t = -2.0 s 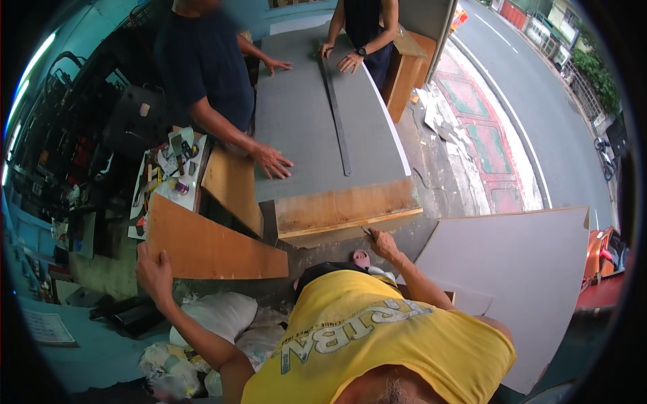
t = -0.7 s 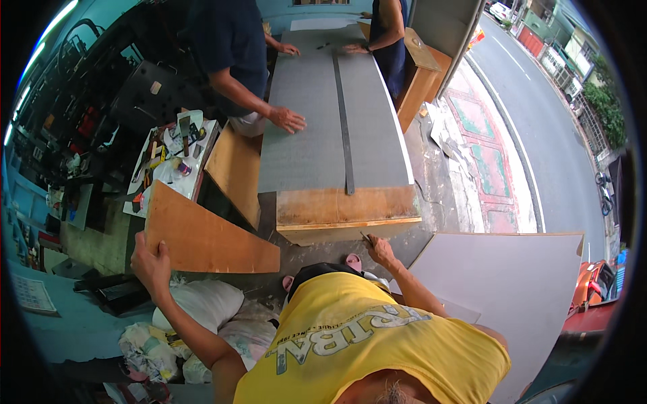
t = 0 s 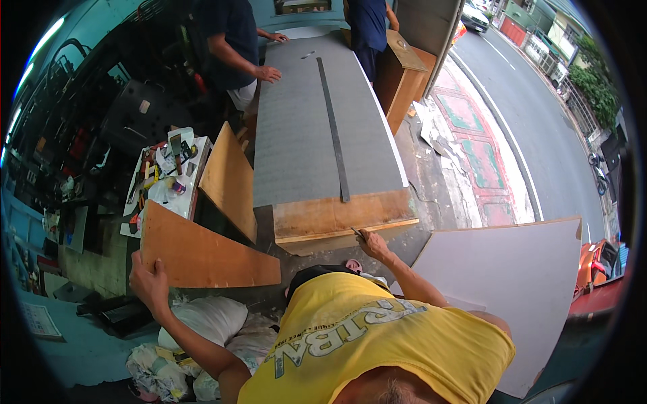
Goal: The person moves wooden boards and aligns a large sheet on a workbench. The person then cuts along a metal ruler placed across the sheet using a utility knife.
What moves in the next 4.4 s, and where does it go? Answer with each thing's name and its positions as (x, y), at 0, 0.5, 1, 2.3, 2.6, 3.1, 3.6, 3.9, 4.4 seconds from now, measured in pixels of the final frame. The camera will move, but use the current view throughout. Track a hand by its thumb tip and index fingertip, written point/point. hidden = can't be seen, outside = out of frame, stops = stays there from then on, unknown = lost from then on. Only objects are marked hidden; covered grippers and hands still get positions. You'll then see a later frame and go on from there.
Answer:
long plywood board: (202, 255) (200, 255) (198, 252) (185, 238) (176, 234) (167, 230) (164, 233) (164, 239) (166, 238)
utility knife: (359, 235) (357, 236) (353, 234) (365, 229) (369, 234) (364, 245) (366, 247) (360, 247) (360, 253)
left hand: (156, 263)/(143, 254) (152, 265)/(139, 255) (152, 262)/(139, 252) (137, 228)/(128, 221) (119, 218)/(111, 213) (107, 211)/(100, 207) (108, 222)/(100, 219) (105, 224)/(96, 222) (109, 217)/(99, 215)
right hand: (357, 239)/(360, 235) (355, 239)/(358, 236) (351, 238)/(354, 234) (362, 232)/(360, 230) (367, 238)/(364, 235) (362, 249)/(360, 244) (363, 253)/(361, 249) (359, 251)/(358, 246) (359, 256)/(359, 253)

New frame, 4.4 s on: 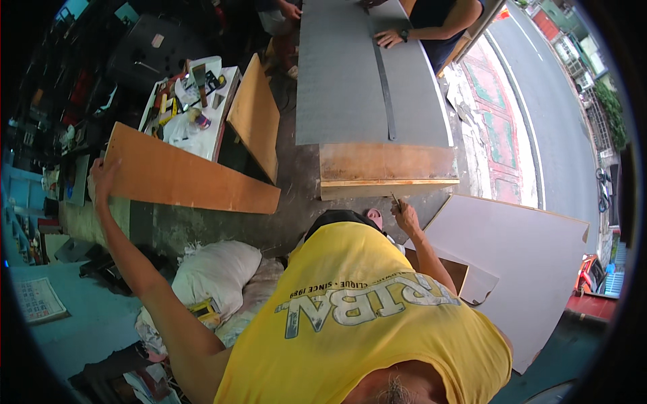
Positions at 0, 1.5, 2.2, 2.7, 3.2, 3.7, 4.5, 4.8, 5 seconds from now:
long plywood board: (184, 179) (204, 177) stops
utility knife: (397, 204) (462, 178) (459, 174) (417, 87) (443, 129) (461, 163) (465, 185) (463, 177) (455, 180)
left hand: (118, 160)/(105, 160) (297, 164)/(297, 176) (306, 158)/(304, 174) (305, 159)/(303, 174) (302, 166)/(302, 179) (303, 163)/(304, 174) (312, 160)/(307, 173) (302, 162)/(301, 169) (273, 167)/(275, 173)
right hand: (396, 207)/(395, 203) (460, 175)/(460, 179) (455, 170)/(453, 177) (424, 96)/(425, 91) (420, 148)/(421, 148) (455, 162)/(456, 167) (461, 179)/(462, 184) (461, 175)/(461, 179) (451, 180)/(449, 186)

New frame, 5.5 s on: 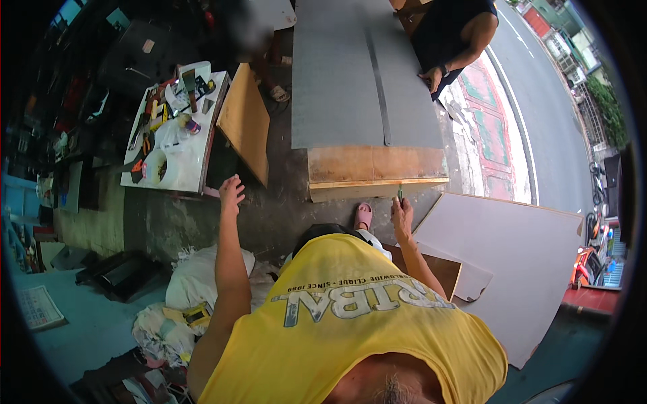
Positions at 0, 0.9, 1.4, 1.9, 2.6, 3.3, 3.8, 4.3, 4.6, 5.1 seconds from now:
long plywood board: (271, 12) (271, 12) (271, 12) (271, 12) (271, 12) (271, 12) (271, 12) (278, 77) (283, 84) (319, 85)
utility knife: (400, 195) (380, 191) (360, 187) (360, 199) (347, 200) (354, 210) (359, 215) (364, 220) (362, 220) (391, 190)
left hand: (237, 175)/(236, 176) (256, 177)/(254, 177) (307, 195)/(303, 186) (212, 179)/(221, 177) (227, 142)/(244, 145) (255, 151)/(263, 154) (283, 146)/(283, 148) (310, 156)/(302, 141) (313, 164)/(307, 150) (325, 180)/(320, 166)
right hand: (396, 196)/(397, 206) (379, 193)/(374, 197) (362, 187)/(352, 187) (352, 194)/(349, 198) (342, 193)/(339, 191) (349, 201)/(347, 199) unknown

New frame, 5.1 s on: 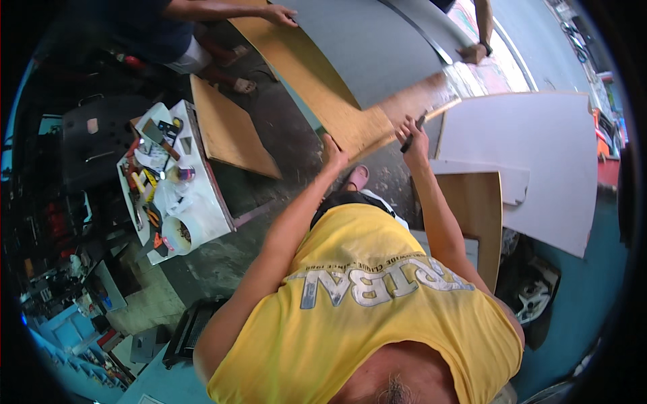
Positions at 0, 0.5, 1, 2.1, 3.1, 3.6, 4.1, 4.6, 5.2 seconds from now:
long plywood board: (298, 66) (288, 33) (351, 149) stops
utility knife: (413, 133) (397, 130) (392, 132) (374, 129) (390, 142) (413, 126) (394, 120) (372, 119) (388, 120)
large gray laminate sheet: (369, 40) (369, 40) (327, 33) (322, 60) (322, 45) (308, 36) (288, 45) (288, 52) (304, 51)
left hand: (343, 150)/(331, 138) (310, 121)/(302, 115) (287, 56)/(286, 64) (268, 76)/(263, 75) (262, 70)/(264, 69) (252, 75)/(252, 72) (239, 102)/(239, 98) (245, 96)/(226, 95) (322, 56)/(329, 42)
right hand: (411, 121)/(406, 118) (397, 118)/(391, 116) (389, 120)/(385, 119) (366, 129)/(363, 130) (375, 140)/(393, 136) (401, 119)/(407, 122) (381, 117)/(393, 118) (370, 125)/(376, 117) (383, 122)/(392, 114)

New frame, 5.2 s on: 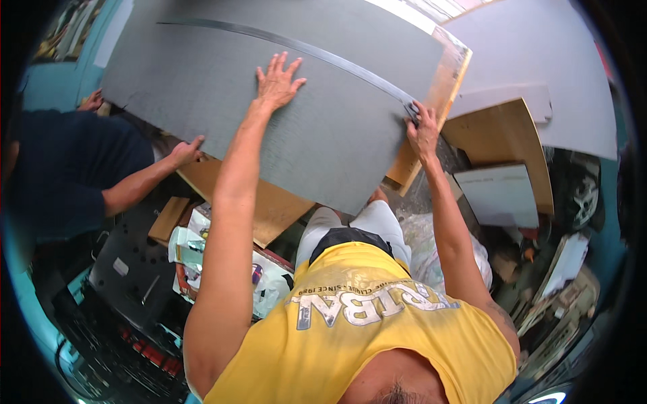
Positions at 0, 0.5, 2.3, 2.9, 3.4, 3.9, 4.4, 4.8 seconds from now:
utility knife: (412, 114) (406, 182) (432, 87) (418, 87) (421, 114) stops
large gray laminate sheet: (278, 86) (275, 80) (290, 66) (305, 66) (330, 80) stops
long metal ruler: (298, 45) (298, 45) (298, 45) (298, 45) (326, 75) (330, 73) (337, 74) (336, 75)
left hand: (301, 80)/(297, 58) (243, 175)/(236, 168) (272, 146)/(277, 141) (348, 61)/(338, 40) (350, 82)/(338, 61) stops
right hand: (407, 118)/(413, 106) (392, 187)/(415, 170) (426, 94)/(435, 84) (419, 94)/(424, 84) (428, 122)/(426, 105) stops

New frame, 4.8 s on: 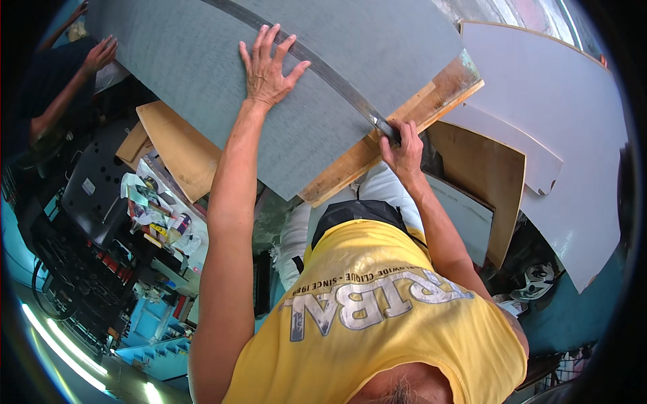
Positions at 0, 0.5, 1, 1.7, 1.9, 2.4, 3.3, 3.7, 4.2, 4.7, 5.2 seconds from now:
utility knife: (385, 129) (386, 130) (388, 132) (387, 127) (388, 130) (388, 130) (395, 112) (393, 111) (397, 105) (371, 66) (380, 70)
long metal ruler: (297, 49) (291, 45) (240, 17) (281, 37) (296, 47) (298, 48) (288, 37) (286, 38) (269, 28) (249, 10) (254, 7)
right hand: (387, 137)/(393, 124) (386, 136)/(392, 122) (389, 137)/(393, 123) (386, 133)/(393, 122) (387, 135)/(392, 120) (388, 135)/(393, 122) (389, 115)/(401, 115) (391, 114)/(399, 111) (386, 109)/(399, 102) (362, 87)/(372, 59) (369, 92)/(377, 62)

